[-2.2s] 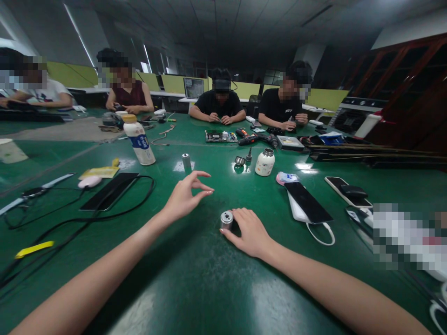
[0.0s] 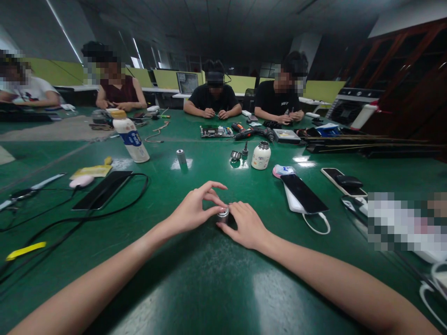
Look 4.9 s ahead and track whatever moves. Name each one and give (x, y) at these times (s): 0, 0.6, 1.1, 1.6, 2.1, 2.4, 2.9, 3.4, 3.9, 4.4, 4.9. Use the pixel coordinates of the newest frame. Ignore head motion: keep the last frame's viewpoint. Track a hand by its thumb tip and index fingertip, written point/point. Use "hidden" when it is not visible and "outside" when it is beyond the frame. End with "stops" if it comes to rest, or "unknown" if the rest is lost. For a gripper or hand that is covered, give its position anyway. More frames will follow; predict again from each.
left hand: (226, 208)/(227, 190) (213, 199)/(212, 193) (226, 209)/(225, 196) (225, 209)/(226, 198) (214, 200)/(213, 193) (216, 198)/(214, 192) (226, 209)/(223, 198) (225, 206)/(223, 197) (214, 199)/(210, 195) (226, 208)/(224, 197) (227, 209)/(225, 196)

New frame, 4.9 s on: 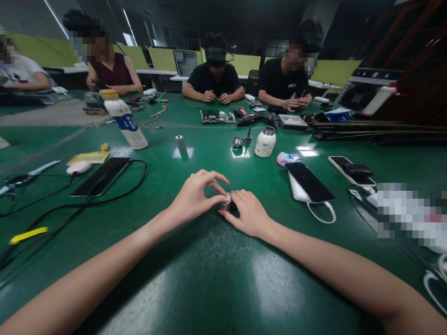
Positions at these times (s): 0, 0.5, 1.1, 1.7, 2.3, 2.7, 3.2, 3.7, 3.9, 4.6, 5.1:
left hand: (229, 197)/(228, 184) (225, 197)/(230, 184) (215, 182)/(211, 173) (211, 189)/(209, 184) (219, 198)/(219, 191) (220, 197)/(222, 191) (221, 197)/(224, 191) (222, 198)/(226, 192) (222, 197)/(228, 195) (222, 196)/(225, 196) (214, 187)/(216, 184)

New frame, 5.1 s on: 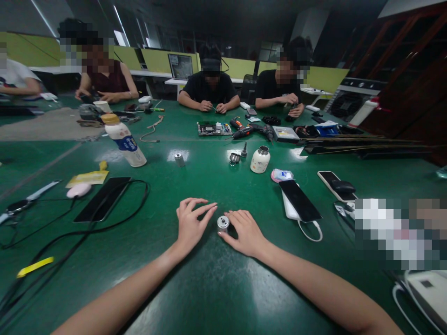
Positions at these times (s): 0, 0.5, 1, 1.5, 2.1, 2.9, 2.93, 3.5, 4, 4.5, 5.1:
left hand: (214, 209)/(216, 206) (218, 215)/(221, 213) (226, 230)/(226, 213) (226, 230)/(223, 223) stops
right hand: (220, 234)/(222, 218) (221, 233)/(223, 219) (230, 233)/(224, 215) (225, 223)/(225, 222) (217, 222)/(217, 221) (236, 214)/(234, 207) (236, 213)/(235, 208) (218, 222)/(217, 220) (222, 224)/(220, 212) (236, 205)/(236, 199) (222, 219)/(222, 216)

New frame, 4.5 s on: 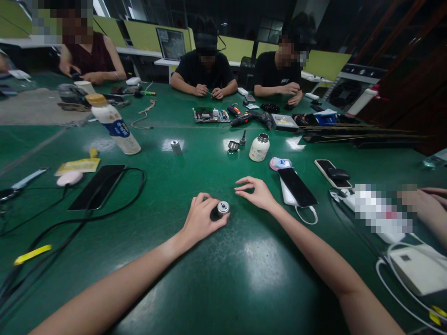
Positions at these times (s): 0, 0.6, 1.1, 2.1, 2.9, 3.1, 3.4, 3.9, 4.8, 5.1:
right hand: (236, 192)/(236, 186) (222, 206)/(222, 202) (225, 200)/(228, 193) (234, 197)/(234, 193) (222, 207)/(222, 206) (225, 200)/(226, 195) (222, 206)/(221, 199) (235, 195)/(235, 190) (223, 203)/(225, 199) (223, 205)/(223, 202)

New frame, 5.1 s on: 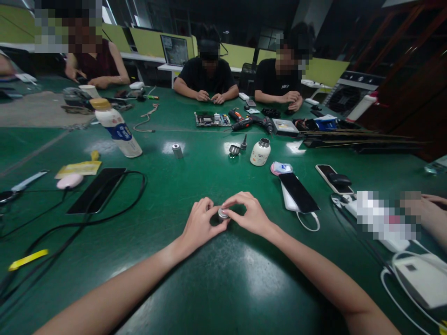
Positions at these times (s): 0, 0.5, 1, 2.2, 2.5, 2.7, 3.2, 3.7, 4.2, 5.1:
right hand: (223, 210)/(223, 208) (239, 194)/(239, 193) (225, 209)/(225, 209) (238, 194)/(240, 192) (232, 199)/(234, 196) (224, 210)/(225, 208) (227, 204)/(228, 197) (237, 194)/(239, 191) (225, 210)/(225, 208) (239, 192)/(240, 193)

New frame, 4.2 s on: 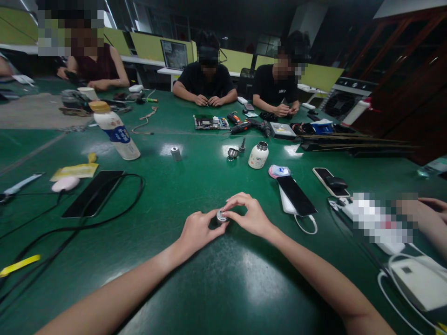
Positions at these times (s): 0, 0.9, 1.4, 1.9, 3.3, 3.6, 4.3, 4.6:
right hand: (224, 213)/(224, 211) (238, 195)/(239, 196) (223, 214)/(225, 215) (223, 211)/(224, 212) (223, 214)/(223, 215) (236, 196)/(237, 196) (225, 215)/(223, 220) (226, 213)/(224, 218)

